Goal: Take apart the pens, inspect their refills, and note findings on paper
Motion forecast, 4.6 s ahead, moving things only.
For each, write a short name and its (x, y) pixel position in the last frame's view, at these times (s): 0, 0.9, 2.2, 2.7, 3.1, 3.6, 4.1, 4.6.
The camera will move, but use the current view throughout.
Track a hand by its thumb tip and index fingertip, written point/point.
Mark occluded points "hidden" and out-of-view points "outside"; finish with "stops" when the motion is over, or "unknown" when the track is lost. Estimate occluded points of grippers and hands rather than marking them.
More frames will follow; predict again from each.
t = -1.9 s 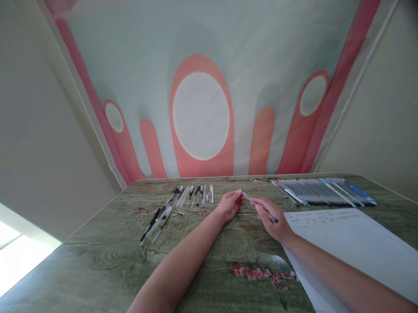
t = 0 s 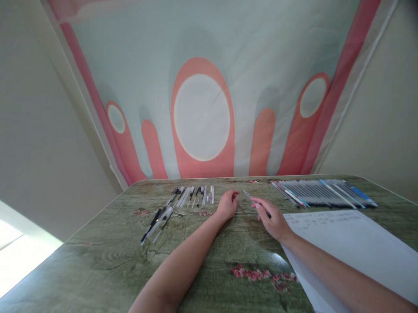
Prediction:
grey pen with dark end: (257, 204) (250, 209) (250, 202) stops
left hand: (238, 199)/(239, 195) (232, 192)/(229, 191) (235, 191)/(233, 189) (233, 190)/(231, 188) stops
right hand: (259, 207)/(252, 200) (252, 214)/(246, 208) (257, 206)/(258, 211) (257, 205)/(258, 206) (256, 206)/(258, 201) (257, 205)/(257, 206) (257, 205)/(257, 202) (257, 205)/(257, 206)

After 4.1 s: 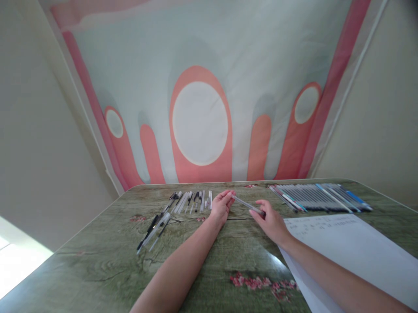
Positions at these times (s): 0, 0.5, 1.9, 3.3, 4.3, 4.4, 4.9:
grey pen with dark end: (248, 205) (247, 205) (248, 204) (247, 202) (276, 195) (276, 194) hidden
left hand: (231, 194)/(228, 192) (230, 195)/(227, 193) (231, 193)/(229, 193) (245, 199)/(236, 190) (246, 202)/(244, 207) (248, 204)/(245, 209) (211, 195)/(214, 194)
right hand: (255, 211)/(256, 207) (256, 210)/(256, 211) (258, 209)/(255, 216) (255, 208)/(252, 212) (278, 199)/(281, 199) (278, 198)/(280, 197) (270, 201)/(270, 202)

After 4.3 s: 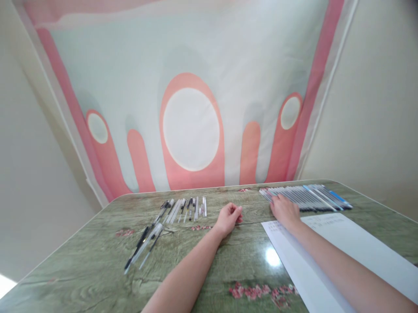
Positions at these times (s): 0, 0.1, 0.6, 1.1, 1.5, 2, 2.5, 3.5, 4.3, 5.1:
clear pen barrel with white grip: (204, 206) (204, 206) (206, 205) (208, 205) (209, 204) (228, 211) (229, 210) (227, 208) stops
white pen refill: hidden hidden hidden hidden hidden hidden (236, 217) (243, 229) hidden (263, 204)
left hand: (242, 208)/(239, 213) (243, 210)/(240, 215) (206, 202)/(209, 201) (205, 206)/(204, 206) (209, 209)/(208, 210) (228, 215)/(227, 216) (227, 211)/(228, 211) (227, 211)/(227, 210) (246, 227)/(248, 218) (247, 225)/(251, 223)
right hand: (272, 202)/(273, 202) (271, 202)/(273, 201) (264, 205)/(264, 206) (264, 207)/(263, 207) (264, 207)/(263, 208) (264, 207)/(262, 208) (262, 208)/(259, 209) (246, 225)/(241, 224) (250, 224)/(248, 224) (259, 205)/(259, 206)

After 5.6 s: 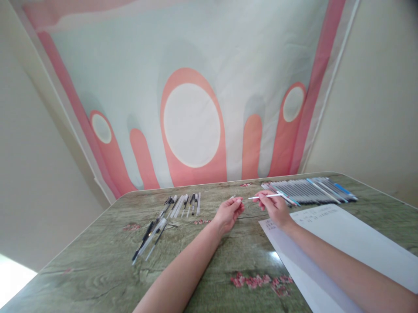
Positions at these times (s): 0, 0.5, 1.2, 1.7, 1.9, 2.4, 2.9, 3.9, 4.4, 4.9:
clear pen barrel with white grip: (226, 203) (226, 203) (226, 203) (226, 203) (226, 203) (226, 203) (226, 203) (219, 193) (224, 193) (234, 197)
white pen refill: (265, 197) (256, 212) (256, 211) (249, 209) (250, 208) (250, 203) (250, 203) (246, 206) stops
left hand: (241, 202)/(242, 201) (237, 199)/(238, 200) (241, 201)/(242, 199) (236, 197)/(236, 196) (236, 197)/(236, 195) (224, 191)/(224, 194) (228, 204)/(224, 201) (223, 194)/(223, 193) (230, 196)/(229, 195) (239, 199)/(239, 199)
right hand: (261, 197)/(255, 195) (254, 213)/(244, 207) (255, 213)/(248, 209) (252, 213)/(244, 210) (252, 211)/(245, 205) (253, 207)/(248, 204) (252, 207)/(248, 203) (251, 211)/(247, 210) (250, 211)/(246, 209) (250, 208)/(253, 206)

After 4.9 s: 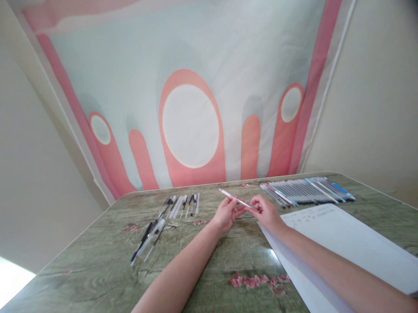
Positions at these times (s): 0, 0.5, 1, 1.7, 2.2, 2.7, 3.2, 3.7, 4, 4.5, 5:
clear pen barrel with white grip: (233, 197) (223, 194) (215, 194) (220, 197) (220, 199) (220, 199) (221, 198) (223, 199) (226, 203) (228, 211) (230, 212)
small clear pen cap: (225, 217) (224, 217) (223, 217) (241, 205) (239, 205) (242, 218) (242, 218) (242, 218) (243, 217) (247, 208) (247, 198)
left hand: (237, 200)/(237, 199) (224, 194)/(227, 193) (217, 194)/(219, 193) (222, 196)/(225, 196) (223, 198)/(226, 198) (222, 198)/(225, 198) (223, 197)/(226, 198) (225, 198)/(228, 199) (229, 201)/(229, 202) (233, 209)/(232, 206) (234, 210)/(233, 206)
right hand: (248, 209)/(252, 207) (248, 212)/(247, 203) (232, 221)/(226, 220) (242, 206)/(241, 202) (241, 207)/(241, 202) (246, 200)/(244, 200) (250, 198)/(245, 199) (252, 206)/(247, 204) (245, 218)/(242, 214) (247, 209)/(247, 209) (250, 202)/(252, 206)

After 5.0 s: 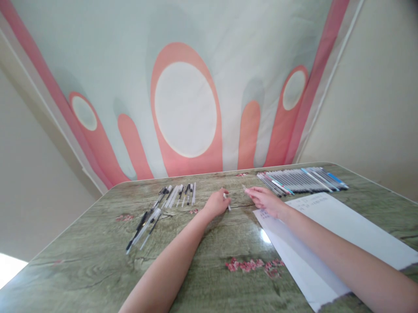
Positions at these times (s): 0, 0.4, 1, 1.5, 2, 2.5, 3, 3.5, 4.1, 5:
small clear pen cap: (244, 188) (243, 191) (247, 191) (251, 194) (251, 194) (251, 194) (251, 194) (249, 194) stops
left hand: (231, 199)/(230, 196) (246, 195)/(244, 192) (249, 199)/(247, 198) (252, 200)/(251, 198) (246, 195)/(245, 193) (245, 196)/(245, 193) (247, 200)/(245, 196) (248, 200)/(246, 199) (251, 202)/(248, 200) (252, 202)/(247, 198)
right hand: (248, 191)/(249, 195) (246, 192)/(246, 196) (253, 193)/(250, 183) (253, 191)/(250, 190) (256, 216)/(261, 221) (253, 219)/(256, 221) (256, 189)/(258, 195) (254, 191)/(251, 193) (252, 197)/(251, 196) (251, 195)/(250, 194)

